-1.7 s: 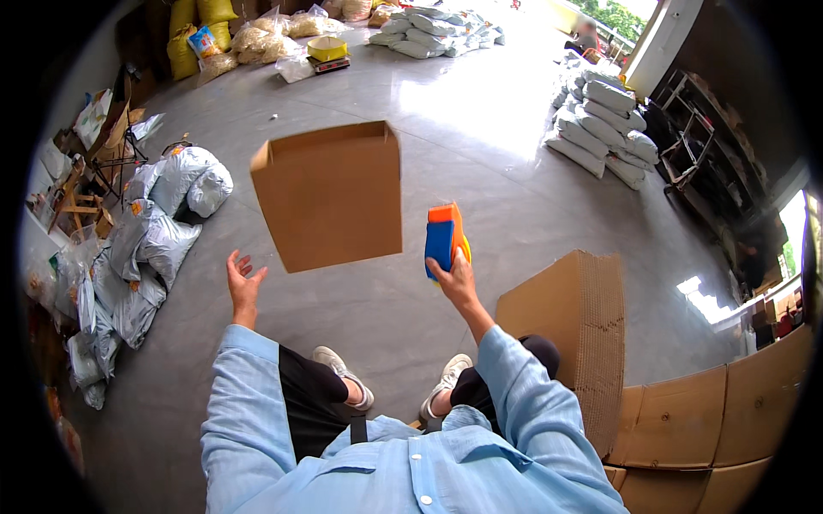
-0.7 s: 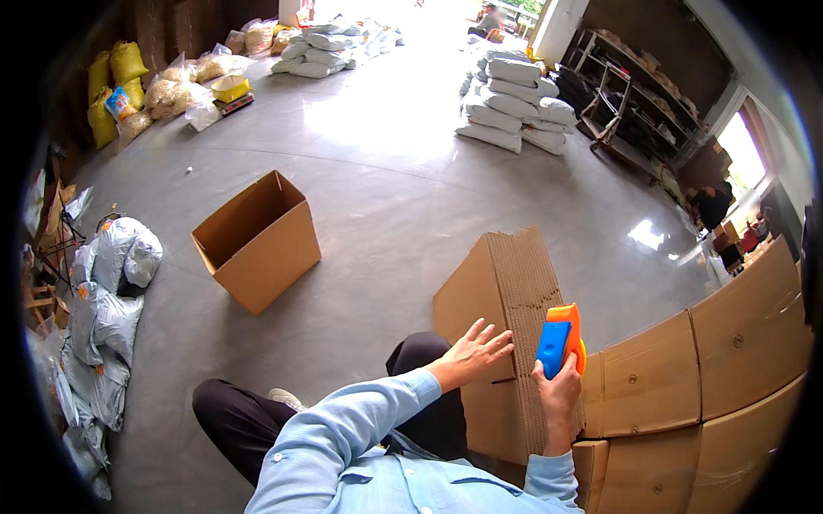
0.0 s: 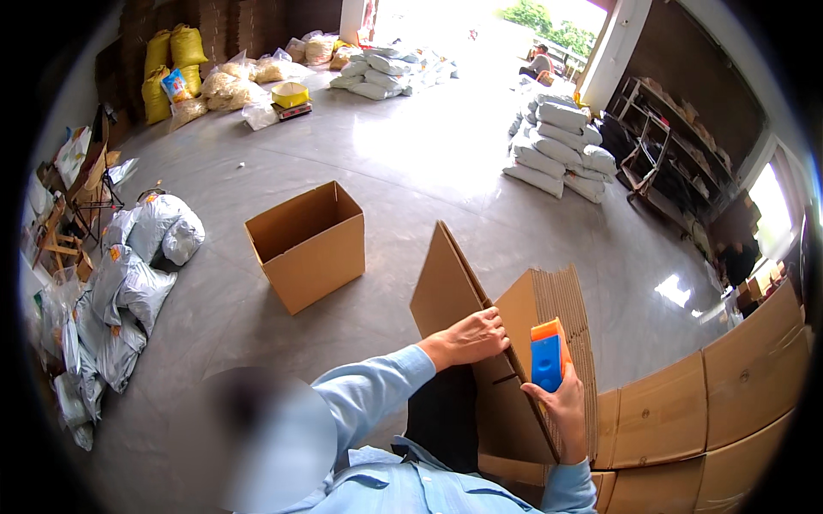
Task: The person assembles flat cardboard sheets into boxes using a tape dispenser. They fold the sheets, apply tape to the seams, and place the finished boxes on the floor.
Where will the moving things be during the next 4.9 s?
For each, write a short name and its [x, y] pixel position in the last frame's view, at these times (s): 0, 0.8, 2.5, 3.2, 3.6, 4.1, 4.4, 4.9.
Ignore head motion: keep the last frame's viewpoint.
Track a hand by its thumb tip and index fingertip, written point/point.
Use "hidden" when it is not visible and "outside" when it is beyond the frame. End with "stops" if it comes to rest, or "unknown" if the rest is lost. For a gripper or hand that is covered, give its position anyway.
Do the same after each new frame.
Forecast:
blue and orange tape dispenser: [549, 356] [454, 230] [362, 371] [407, 340] [404, 354] [331, 331] [342, 358] [346, 362]
brown cardboard box: [473, 337] [359, 297] [357, 377] [358, 383] [360, 383] [366, 390] [370, 382] [359, 382]
left hand: [496, 339]/[495, 337] [353, 359]/[350, 357] [294, 413]/[298, 384] [327, 365]/[303, 335] [317, 340]/[307, 333] [320, 342]/[309, 338] [320, 346]/[310, 341] [316, 333]/[322, 345]
right hand: [523, 386]/[555, 364] [441, 272]/[474, 241] [357, 398]/[372, 381] [399, 354]/[399, 343] [395, 373]/[395, 366] [345, 340]/[339, 339] [353, 358]/[355, 365] [358, 366]/[358, 368]

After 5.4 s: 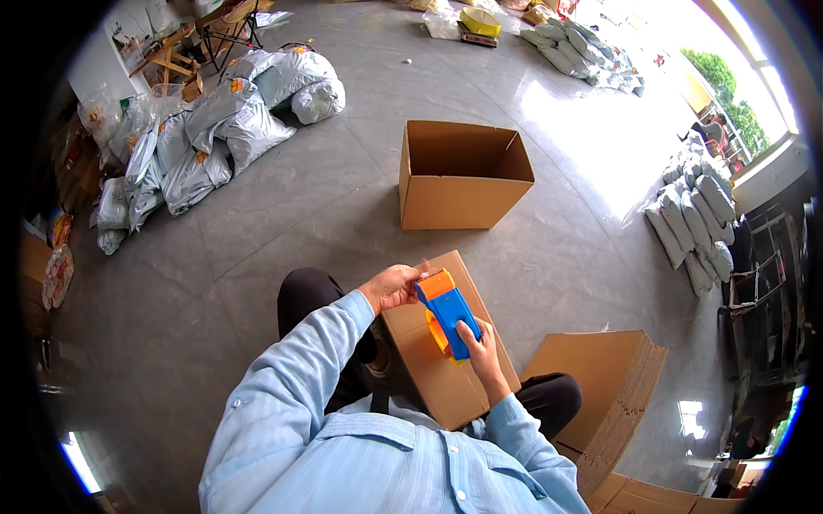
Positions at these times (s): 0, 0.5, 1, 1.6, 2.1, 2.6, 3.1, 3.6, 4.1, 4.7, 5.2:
blue and orange tape dispenser: [446, 314] [459, 347] [458, 345] [450, 346] [493, 416] [451, 326] [485, 405] [431, 366] [485, 355] [591, 311] [600, 317]
brown cardboard box: [447, 339] [447, 339] [444, 346] [438, 341] [446, 338] [415, 262] [409, 258] [404, 255] [415, 264] [474, 261] [441, 255]
left hand: [429, 270]/[431, 277] [398, 224]/[394, 234] [405, 285]/[399, 287] [397, 262]/[396, 276] [420, 260]/[408, 270] [420, 269]/[420, 240] unknown
right hand: [460, 324]/[452, 326] [468, 360]/[462, 358] [467, 360]/[462, 363] [461, 357]/[460, 358] [500, 426]/[499, 424] [459, 340]/[462, 345] [482, 399]/[492, 404] [432, 352]/[429, 366] [491, 343]/[480, 349] [579, 327]/[569, 322] [592, 327]/[593, 319]

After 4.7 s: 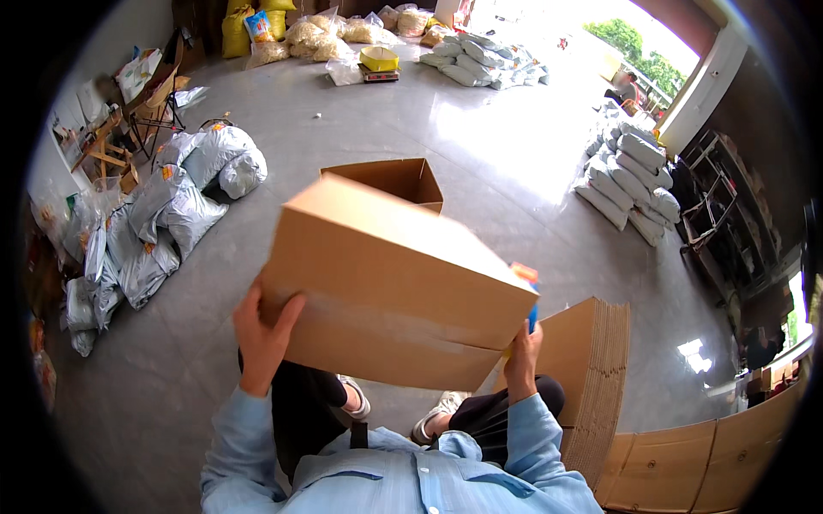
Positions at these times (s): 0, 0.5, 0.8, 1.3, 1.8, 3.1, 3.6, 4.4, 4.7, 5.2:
blue and orange tape dispenser: [527, 296] [535, 297] [589, 339] [601, 380] [593, 382] [598, 396] [563, 386] [578, 389] [581, 384] [573, 387]
brown cardboard box: [392, 285] [363, 289] [385, 260] [378, 261] [364, 254] stops
brown cardboard box: hidden hidden hidden [548, 350] [548, 350] [527, 380] [526, 379] [529, 382] [527, 380] [517, 371]
left hand: [300, 300]/[279, 272] [371, 352]/[337, 290] [368, 335]/[363, 287] [340, 293]/[343, 290] [445, 309]/[458, 283] [522, 377]/[556, 360] [521, 378]/[549, 355] [518, 376]/[556, 362] [519, 377]/[552, 363] [532, 364]/[532, 362]
right hand: [519, 314]/[511, 313] [529, 309]/[531, 302] [573, 352]/[584, 349] [579, 385]/[599, 388] [569, 391]/[590, 392] [573, 404]/[595, 404] [532, 403]/[566, 398] [584, 401]/[584, 395] [568, 398]/[582, 393] [554, 401]/[575, 401]

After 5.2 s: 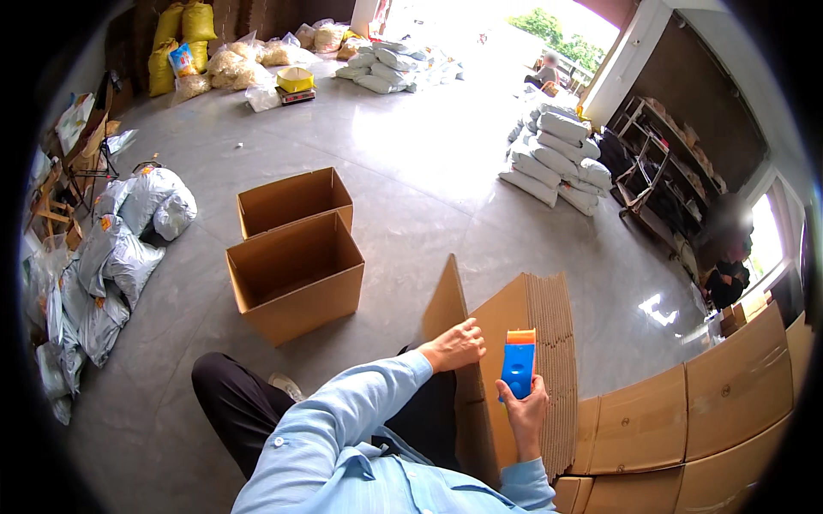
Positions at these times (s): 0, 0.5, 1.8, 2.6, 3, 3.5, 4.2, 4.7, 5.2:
blue and orange tape dispenser: [518, 364] [546, 320] [365, 290] [305, 355] [344, 342] [346, 272] [352, 370] [344, 358] [403, 331]
brown cardboard box: [460, 360] [446, 317] [325, 333] [282, 373] [299, 375] [323, 369] [328, 374] [347, 373] [337, 382]
left hand: [473, 349]/[473, 348] [464, 325]/[464, 319] [305, 325]/[312, 316] [240, 341]/[211, 330] [265, 365]/[254, 350] [293, 379]/[243, 351] [297, 370]/[286, 364] [285, 392]/[279, 373] [303, 369]/[277, 339]
right hand: [501, 381]/[525, 377] [526, 343]/[549, 335] [374, 336]/[386, 293] [300, 387]/[322, 357] [341, 373]/[362, 343] [333, 305]/[356, 281] [355, 404]/[368, 385] [359, 380]/[351, 360] [406, 332]/[404, 330]

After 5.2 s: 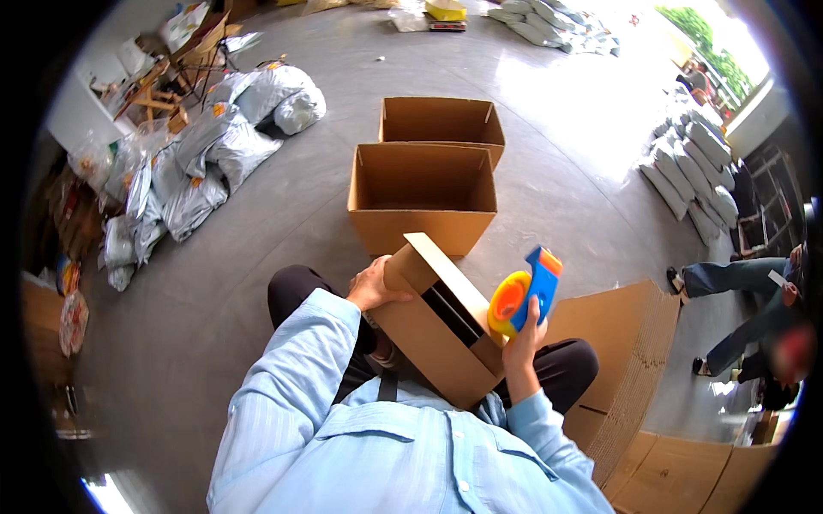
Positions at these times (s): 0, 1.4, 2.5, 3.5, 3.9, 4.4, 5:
blue and orange tape dispenser: [529, 293] [431, 297] [449, 320] [505, 376] [508, 367] [470, 304] [524, 362]
brown cardboard box: [440, 321] [447, 319] [453, 327] [446, 318] [439, 312] [404, 264] [401, 264]
left hand: [408, 296]/[390, 257] [405, 272]/[390, 251] [400, 264]/[396, 261] [406, 248]/[399, 264] [389, 251]/[384, 257] [391, 234]/[380, 207] unknown
right hand: [533, 296]/[527, 292] [447, 307]/[443, 306] [458, 333]/[463, 331] [514, 388]/[518, 384] [521, 377]/[525, 380] [485, 305]/[496, 313] [512, 355]/[537, 360]

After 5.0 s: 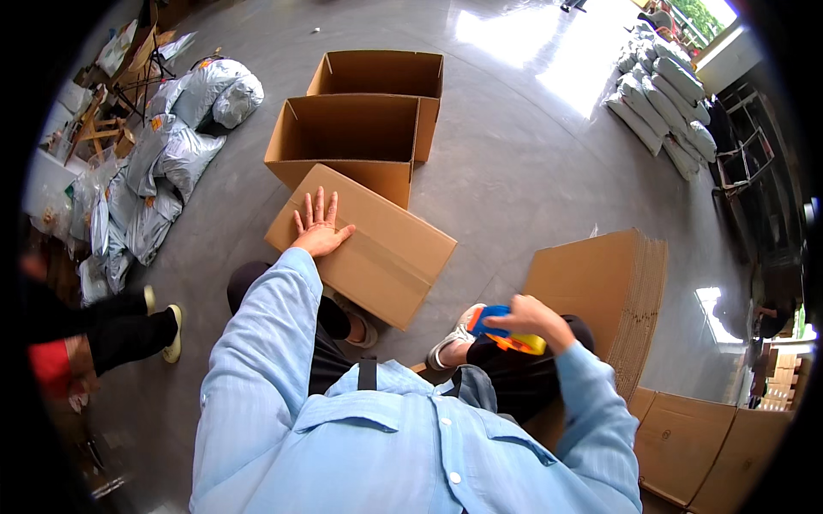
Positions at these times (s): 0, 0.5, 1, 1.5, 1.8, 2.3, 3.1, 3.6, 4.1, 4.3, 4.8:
blue and orange tape dispenser: [502, 329] [437, 324] [471, 295] [575, 195] [554, 231] [537, 261] [538, 246] [531, 246] [529, 245] [531, 245] [543, 240]
brown cardboard box: [378, 81] [378, 81] [378, 81] [378, 81] [378, 81] [378, 81] [378, 81] [378, 81] [378, 81] [389, 48] [391, 43]
brown cardboard box: [345, 145] [345, 145] [345, 145] [345, 145] [345, 145] [345, 145] [345, 145] [345, 145] [418, 82] [414, 79] [408, 87]
brown cardboard box: [359, 241] [356, 242] [380, 251] [319, 153] [383, 169] [375, 211] [376, 189] [388, 190] [430, 175] [445, 164] [445, 150]
right hand: [487, 324]/[516, 324] [432, 306]/[434, 320] [471, 275]/[465, 282] [550, 251]/[550, 227] [550, 244]/[546, 232] [533, 270]/[531, 265] [537, 247]/[530, 247] [528, 253]/[524, 252] [528, 252]/[524, 252] [529, 250]/[525, 251] [542, 246]/[536, 244]

